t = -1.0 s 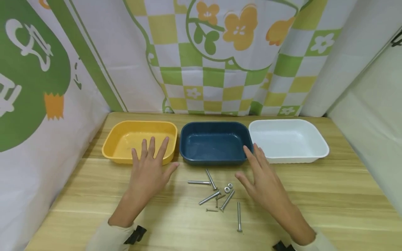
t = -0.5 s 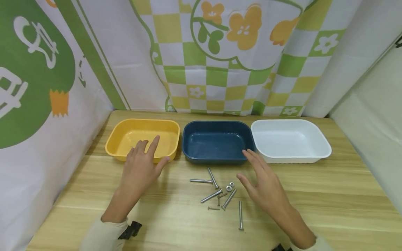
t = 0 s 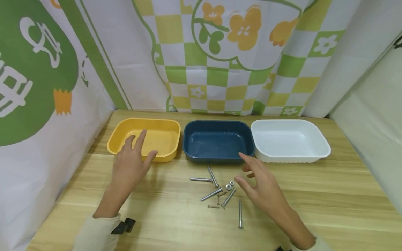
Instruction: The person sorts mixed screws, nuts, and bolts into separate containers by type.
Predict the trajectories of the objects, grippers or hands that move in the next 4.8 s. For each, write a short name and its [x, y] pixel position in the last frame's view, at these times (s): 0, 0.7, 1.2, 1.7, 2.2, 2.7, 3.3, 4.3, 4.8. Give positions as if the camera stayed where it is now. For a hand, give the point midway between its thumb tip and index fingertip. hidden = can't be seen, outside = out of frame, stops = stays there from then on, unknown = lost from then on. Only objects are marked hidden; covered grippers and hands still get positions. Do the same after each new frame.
left hand: [154, 141] [136, 140] [127, 139] [121, 138] [118, 140] [114, 141] stops
right hand: [240, 166] [239, 169] [242, 171] [244, 178] [240, 185] [235, 190] [233, 194] stops

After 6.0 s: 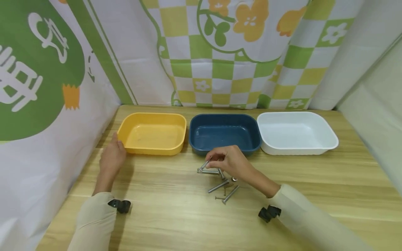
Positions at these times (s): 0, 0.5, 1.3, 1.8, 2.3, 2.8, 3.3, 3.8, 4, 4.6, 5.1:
long silver bolt: [204, 165] [192, 155] [171, 141] [166, 141] [177, 140] stops
right hand: [209, 164] [196, 155] [176, 141] [172, 140] [172, 138] [175, 132] [196, 133] [214, 139] [219, 144] [239, 155] [248, 163]

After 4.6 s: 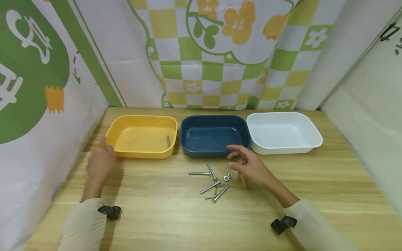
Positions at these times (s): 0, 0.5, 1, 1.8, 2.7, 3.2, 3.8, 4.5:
long silver bolt: [222, 193] [222, 193] [222, 193] [222, 193] [222, 193] [223, 193] [219, 188] [208, 179]
right hand: [230, 155] [239, 163] [237, 176] [228, 187] [225, 193] [225, 194] [220, 189] [210, 178]

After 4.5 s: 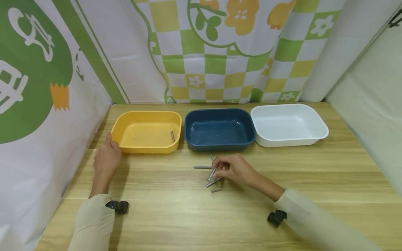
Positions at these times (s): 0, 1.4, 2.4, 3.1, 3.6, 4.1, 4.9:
long silver bolt: [213, 173] [182, 147] [169, 139] [164, 138] [167, 139] [170, 140] [170, 140]
right hand: [216, 172] [184, 148] [173, 141] [167, 139] [166, 140] [170, 134] [177, 134]

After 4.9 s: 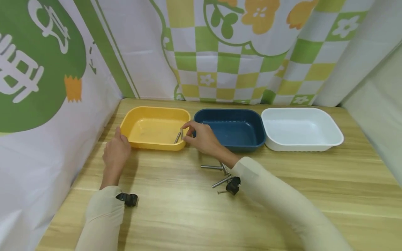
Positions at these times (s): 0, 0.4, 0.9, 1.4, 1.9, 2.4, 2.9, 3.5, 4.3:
long silver bolt: [224, 168] [224, 168] [224, 168] [224, 168] [224, 168] [224, 168] [223, 165] [220, 164] [202, 157]
right hand: [186, 133] [198, 137] [218, 150] [226, 155] [230, 160] [229, 162] [225, 165] [224, 165] [207, 158]

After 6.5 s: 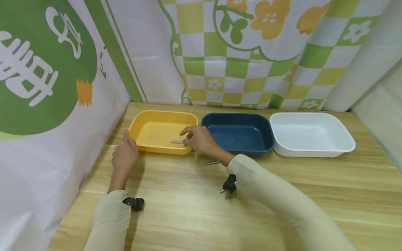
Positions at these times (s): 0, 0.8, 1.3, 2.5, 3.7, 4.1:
right hand: [185, 138] [195, 138] [200, 144] [221, 171] [232, 181] [231, 183]

